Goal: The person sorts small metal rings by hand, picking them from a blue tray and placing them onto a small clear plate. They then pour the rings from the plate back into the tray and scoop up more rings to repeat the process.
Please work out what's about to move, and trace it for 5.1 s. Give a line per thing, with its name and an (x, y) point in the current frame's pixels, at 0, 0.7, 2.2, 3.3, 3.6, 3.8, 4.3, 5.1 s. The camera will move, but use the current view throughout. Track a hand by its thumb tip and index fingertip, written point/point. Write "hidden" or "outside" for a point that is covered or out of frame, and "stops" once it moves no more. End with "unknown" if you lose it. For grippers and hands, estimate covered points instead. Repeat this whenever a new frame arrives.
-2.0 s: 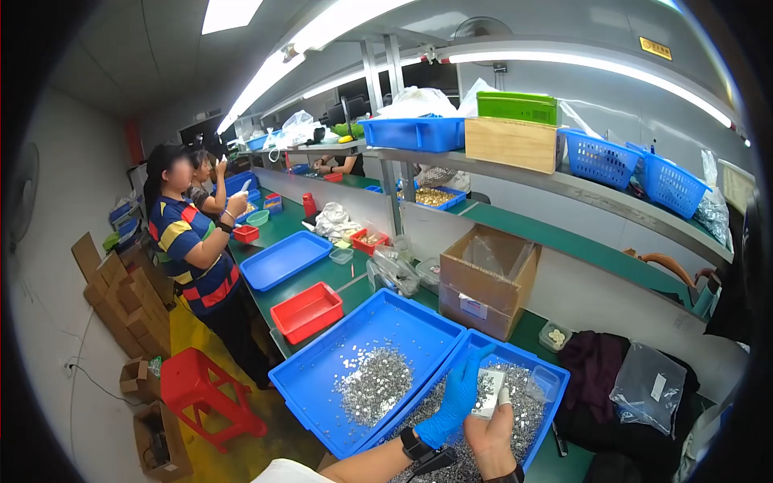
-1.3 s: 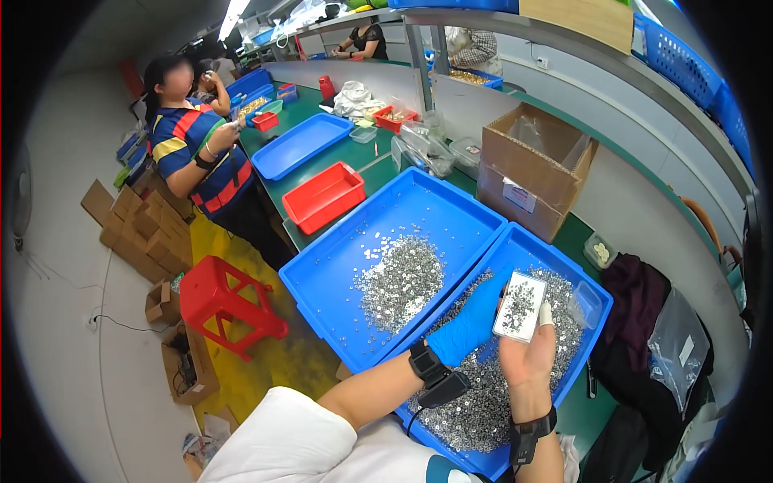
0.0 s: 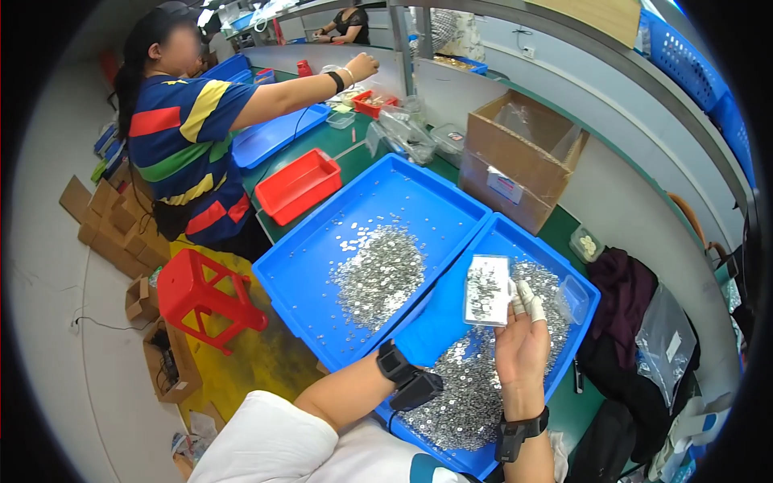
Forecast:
small clear plate with metal rings: (487, 290) (491, 302) (491, 305) (495, 313) stops
left hand: (469, 255)/(499, 258) (471, 266)/(503, 268) (474, 264)/(504, 272) (487, 279)/(511, 277) (488, 277)/(519, 278) (485, 276)/(514, 278) (491, 280)/(518, 282) (485, 276)/(514, 276)
right hand: (535, 296)/(519, 279) (485, 336)/(494, 291) (466, 348)/(481, 294) (490, 334)/(505, 284) unknown

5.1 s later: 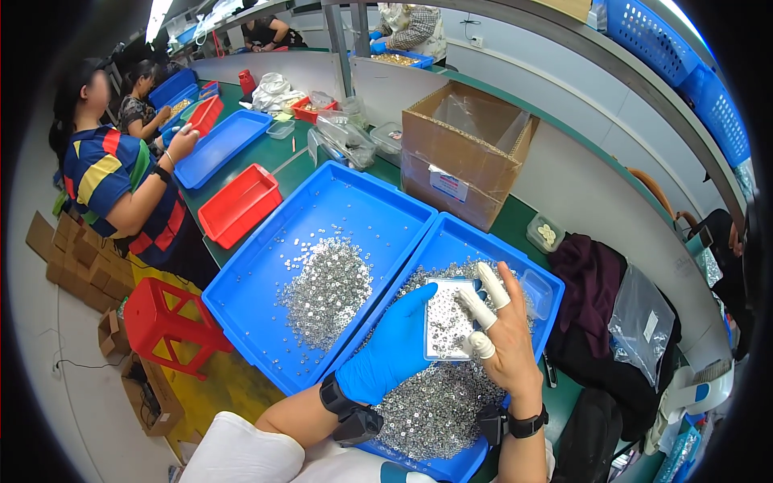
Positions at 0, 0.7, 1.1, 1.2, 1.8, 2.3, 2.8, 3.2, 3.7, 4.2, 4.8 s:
small clear plate with metal rings: (449, 320) (452, 317) (450, 314) (450, 314) (450, 311) (448, 309) (449, 309) (444, 307) stops
left hand: (429, 287)/(463, 282) (440, 297)/(466, 286) (418, 274)/(461, 272) (418, 275)/(459, 272) (422, 275)/(458, 271) (421, 276)/(458, 270) (419, 275)/(459, 272) (413, 272)/(452, 268) unknown
right hand: (460, 337)/(459, 297) (458, 342)/(457, 296) (447, 351)/(442, 307) (445, 353)/(442, 309) (440, 358)/(438, 306) (443, 357)/(442, 305) (445, 356)/(444, 302) (442, 358)/(438, 314) (452, 354)/(444, 314) (437, 366)/(431, 322) unknown

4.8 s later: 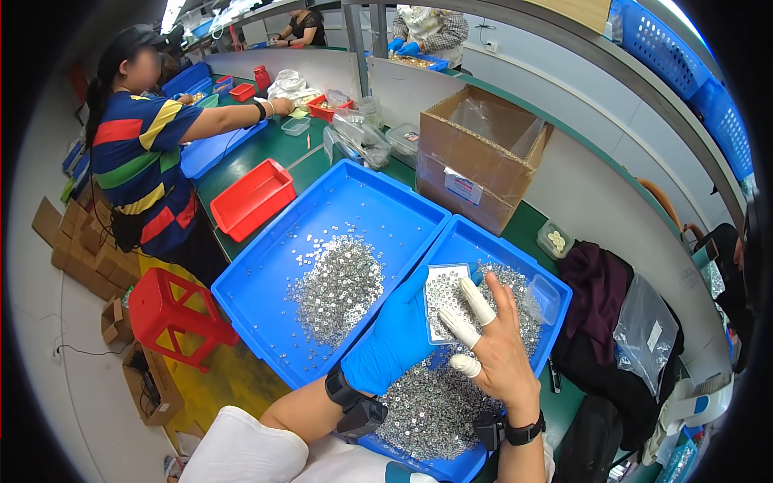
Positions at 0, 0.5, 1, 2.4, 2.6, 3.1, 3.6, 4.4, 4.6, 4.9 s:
small clear plate with metal rings: (449, 304) (448, 302) (446, 299) (451, 306) (447, 304) (449, 305) (450, 307) (453, 309) (454, 313) (467, 340)

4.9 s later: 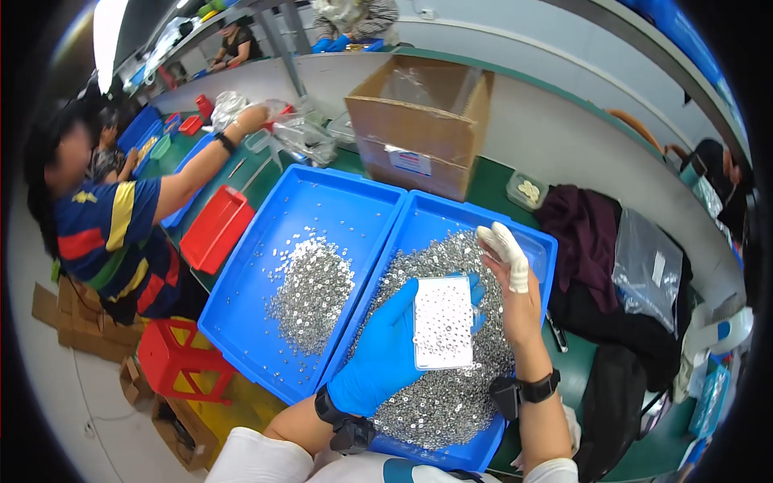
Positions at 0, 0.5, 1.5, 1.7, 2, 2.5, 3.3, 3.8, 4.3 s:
small clear plate with metal rings: (443, 322) (449, 342) (446, 341) (447, 344) (438, 342) stops
left hand: (411, 280)/(465, 279) (430, 305)/(469, 300) (427, 302)/(468, 300) (427, 305)/(472, 304) (419, 300)/(453, 301) (417, 304)/(454, 300) (422, 305)/(458, 302) (421, 306)/(456, 304) (431, 323)/(451, 310)
right hand: (525, 259)/(498, 225) (486, 259)/(470, 238) (478, 262)/(466, 239) (487, 261)/(457, 244) (474, 278)/(441, 264) (459, 289)/(439, 265) (457, 301)/(441, 268) stops

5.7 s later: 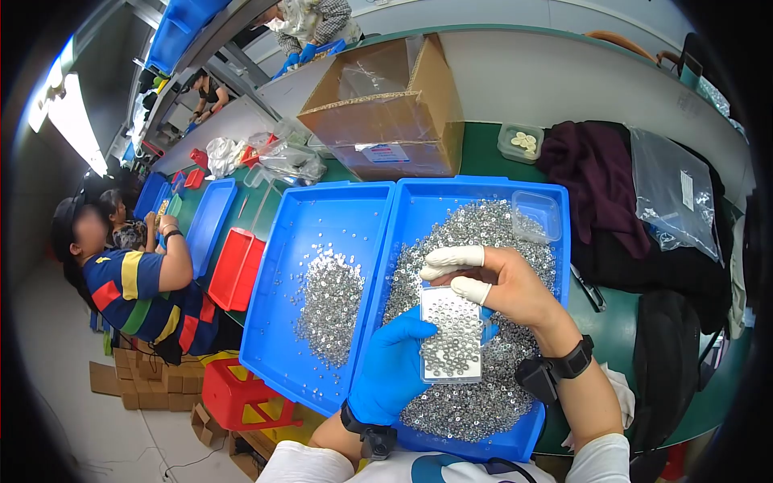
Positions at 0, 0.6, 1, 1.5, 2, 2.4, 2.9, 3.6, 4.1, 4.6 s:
small clear plate with metal rings: (451, 334) (450, 332) (447, 329) (442, 327) (447, 328) (441, 327) (445, 328) (442, 327) stops
left hand: (429, 325)/(458, 293) (432, 313)/(457, 293) (407, 291)/(454, 277) (396, 286)/(446, 272) (399, 291)/(444, 278) (400, 289)/(451, 273) (408, 291)/(456, 282) (400, 289)/(453, 277) (395, 284)/(450, 274) (395, 287)/(446, 276)
right hand: (457, 287)/(429, 258) (455, 287)/(429, 256) (459, 271)/(433, 241) (457, 304)/(427, 249) (449, 317)/(425, 258) (468, 313)/(442, 243) (464, 323)/(438, 248) (465, 303)/(442, 239) (463, 322)/(442, 239) (462, 333)/(438, 243)

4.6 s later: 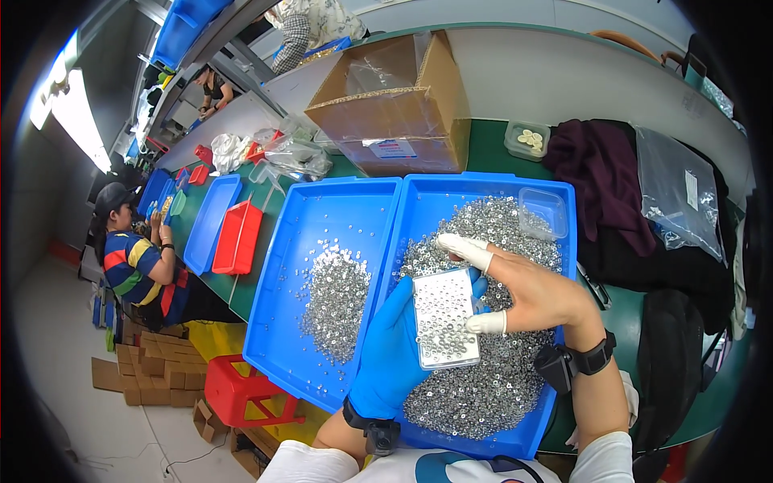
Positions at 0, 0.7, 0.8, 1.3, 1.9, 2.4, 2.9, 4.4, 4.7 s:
small clear plate with metal rings: (446, 319) (440, 314) (441, 314) (445, 318) (448, 319) (449, 320) (440, 316) (432, 312) (431, 310)
left hand: (402, 282)/(453, 271) (394, 282)/(447, 268) (394, 282)/(446, 269) (393, 283)/(447, 270) (400, 285)/(447, 272) (400, 284)/(447, 271) (392, 281)/(439, 268) (382, 280)/(431, 262) (384, 278)/(433, 259)

